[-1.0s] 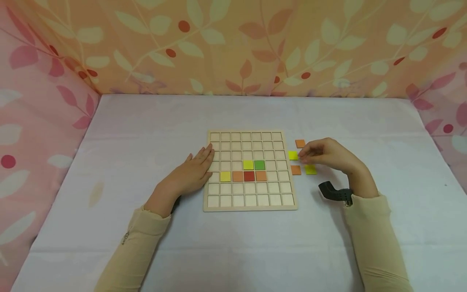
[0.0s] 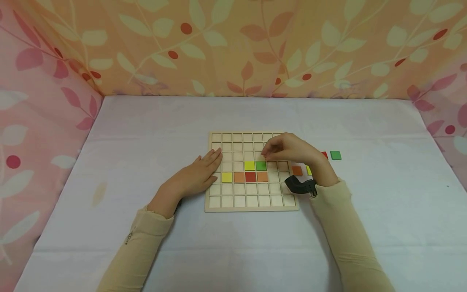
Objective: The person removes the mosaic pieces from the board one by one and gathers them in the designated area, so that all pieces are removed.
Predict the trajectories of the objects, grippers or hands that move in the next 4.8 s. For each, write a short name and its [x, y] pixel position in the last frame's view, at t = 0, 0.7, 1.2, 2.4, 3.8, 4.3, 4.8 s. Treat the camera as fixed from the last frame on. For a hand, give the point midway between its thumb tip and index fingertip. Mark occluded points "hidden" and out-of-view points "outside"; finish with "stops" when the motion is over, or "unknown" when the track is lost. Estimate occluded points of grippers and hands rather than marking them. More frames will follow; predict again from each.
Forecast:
right hand: [264, 159] [252, 161] [250, 163] [249, 165] [250, 164] [250, 163] [257, 164]

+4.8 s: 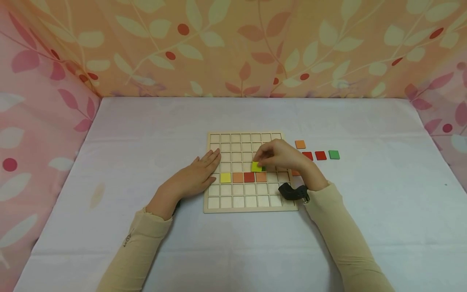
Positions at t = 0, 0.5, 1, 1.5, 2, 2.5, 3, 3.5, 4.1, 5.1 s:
yellow square mosaic tile: [256, 167] [265, 168] [274, 169] [279, 168] [290, 168] [297, 167] [302, 167] [306, 166] [312, 164] [320, 165]
right hand: [255, 165] [264, 166] [274, 166] [280, 166] [290, 166] [298, 164] [303, 164] [306, 163] [312, 161] [322, 161]

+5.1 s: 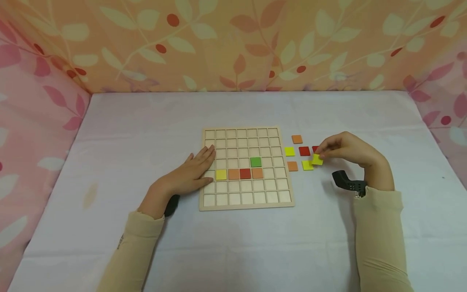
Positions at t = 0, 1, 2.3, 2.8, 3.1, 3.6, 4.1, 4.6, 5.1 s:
right hand: [319, 156] [321, 160] [319, 156] [312, 153] [304, 153] [291, 157] [271, 158] [257, 157] [253, 160]

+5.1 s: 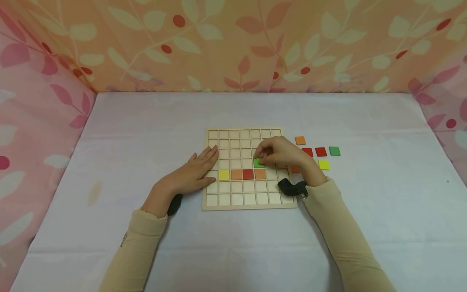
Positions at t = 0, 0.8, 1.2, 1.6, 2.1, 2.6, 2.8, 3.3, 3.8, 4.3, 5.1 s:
light green square mosaic tile: [258, 163] [258, 164] [259, 163] [259, 163] [260, 163] [260, 163] [260, 163] [260, 163] [260, 162] [263, 161] [271, 161]
right hand: [256, 161] [257, 162] [256, 162] [255, 161] [257, 161] [258, 161] [258, 161] [258, 161] [259, 160] [262, 159] [270, 158]

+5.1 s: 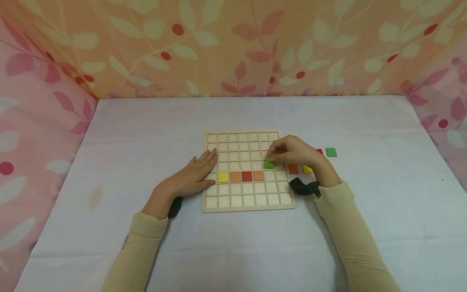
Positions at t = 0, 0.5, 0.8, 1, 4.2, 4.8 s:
light green square mosaic tile: [269, 163] [280, 164] [281, 164] [283, 164] [321, 161] [325, 162]
right hand: [269, 160] [279, 161] [280, 162] [284, 162] [321, 158] [326, 158]

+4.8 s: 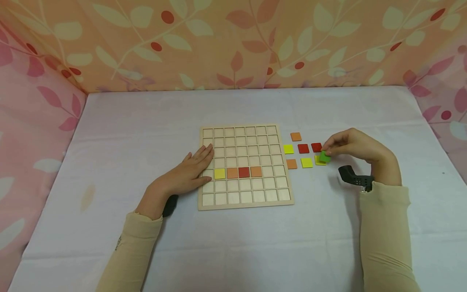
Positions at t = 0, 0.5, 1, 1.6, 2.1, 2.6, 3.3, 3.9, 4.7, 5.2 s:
light green square mosaic tile: [325, 157] [329, 158] [332, 158] stops
right hand: [325, 152] [329, 153] [333, 154] [333, 155] [333, 153] [335, 151] [319, 143] [291, 151] [253, 162] [233, 167]

